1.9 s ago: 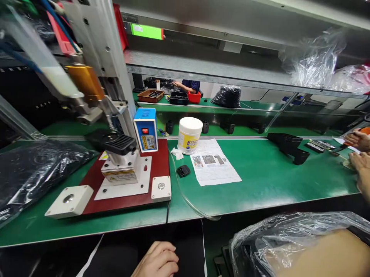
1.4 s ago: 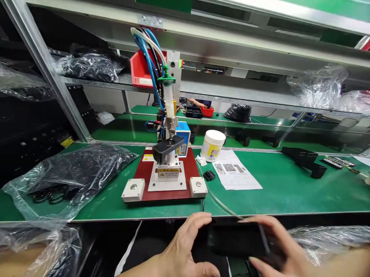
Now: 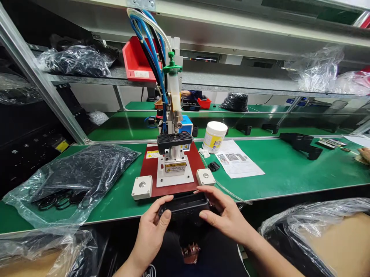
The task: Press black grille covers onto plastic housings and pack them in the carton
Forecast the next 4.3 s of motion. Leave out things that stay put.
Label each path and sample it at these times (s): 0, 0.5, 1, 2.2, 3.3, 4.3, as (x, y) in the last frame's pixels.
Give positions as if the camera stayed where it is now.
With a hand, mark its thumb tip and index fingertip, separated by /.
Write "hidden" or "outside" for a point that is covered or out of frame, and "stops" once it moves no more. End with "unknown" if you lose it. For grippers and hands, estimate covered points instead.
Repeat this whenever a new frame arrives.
black plastic housing: (184, 205) (180, 203) (178, 137) (176, 140) (137, 170) (133, 125)
black grille cover: (175, 140) (175, 140) (175, 140) (175, 144) (140, 176) (133, 128)
left hand: (170, 209)/(171, 197) (167, 205)/(166, 190) (165, 136)/(166, 127) (160, 128)/(166, 133) (123, 180)/(119, 164) (135, 126)/(131, 128)
right hand: (200, 211)/(197, 189) (195, 212)/(192, 192) (186, 145)/(186, 142) (186, 134)/(181, 139) (138, 160)/(146, 161) unknown

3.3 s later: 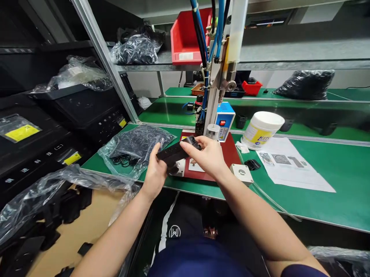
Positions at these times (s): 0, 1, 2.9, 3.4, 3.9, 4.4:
black plastic housing: (175, 152) (172, 110) (182, 115) stops
black grille cover: (178, 158) (172, 112) hidden hidden hidden hidden
black grille cover: hidden hidden (82, 202) (189, 198) (190, 200) (194, 196)
left hand: (167, 158)/(162, 144) (174, 112)/(171, 113) (55, 213)/(39, 205) (191, 199)/(193, 176) (193, 210)/(191, 186) (185, 205)/(190, 188)

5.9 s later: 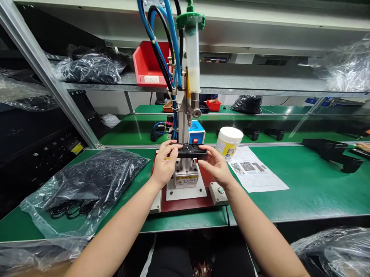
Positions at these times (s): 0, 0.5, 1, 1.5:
black rubber ring: hidden hidden (71, 214) (78, 184)
left hand: (177, 149)/(182, 147) (78, 214)/(78, 211) (65, 217)/(69, 214) (87, 188)/(89, 187)
right hand: (198, 161)/(199, 147) (231, 196)/(233, 189) (234, 206)/(235, 200) unknown

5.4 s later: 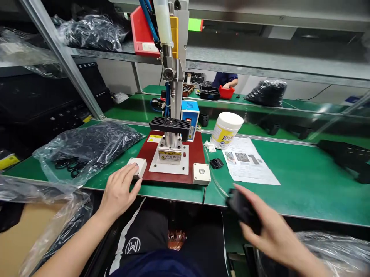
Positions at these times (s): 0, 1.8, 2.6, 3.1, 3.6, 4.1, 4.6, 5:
black plastic housing: (243, 210) (175, 225) (171, 209) (170, 210) (169, 213) (162, 208) (154, 200) (164, 119)
left hand: (139, 179)/(140, 167) (164, 246)/(172, 217) (157, 219)/(150, 195) (156, 219)/(152, 196) (154, 221)/(154, 201) (145, 217)/(150, 194) (135, 211)/(142, 188) (148, 119)/(159, 114)
right hand: (232, 210)/(226, 185) (182, 236)/(192, 200) (185, 223)/(198, 193) (184, 222)/(191, 196) (182, 222)/(184, 203) (173, 227)/(175, 205) (164, 219)/(167, 200) (174, 131)/(173, 128)

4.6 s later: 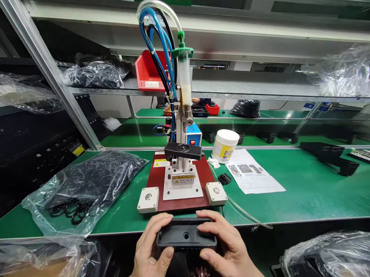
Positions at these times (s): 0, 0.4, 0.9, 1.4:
black plastic housing: (186, 234) (184, 148) stops
left hand: (169, 251)/(169, 222) (170, 150)/(175, 143) (168, 137)/(177, 139) (167, 140)/(178, 140)
right hand: (204, 253)/(200, 230) (196, 158)/(194, 155) (192, 149)/(190, 149) (197, 145)/(191, 150)

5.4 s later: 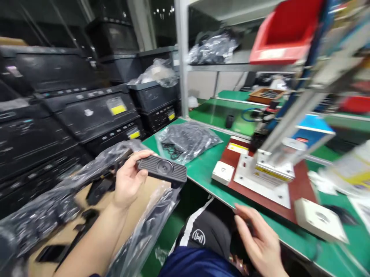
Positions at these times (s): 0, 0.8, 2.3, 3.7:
black grille cover: hidden (313, 142) (293, 189) (302, 149)
right hand: (237, 222)/(237, 209) (328, 153)/(333, 140) (280, 185)/(269, 195) (326, 160)/(320, 150)

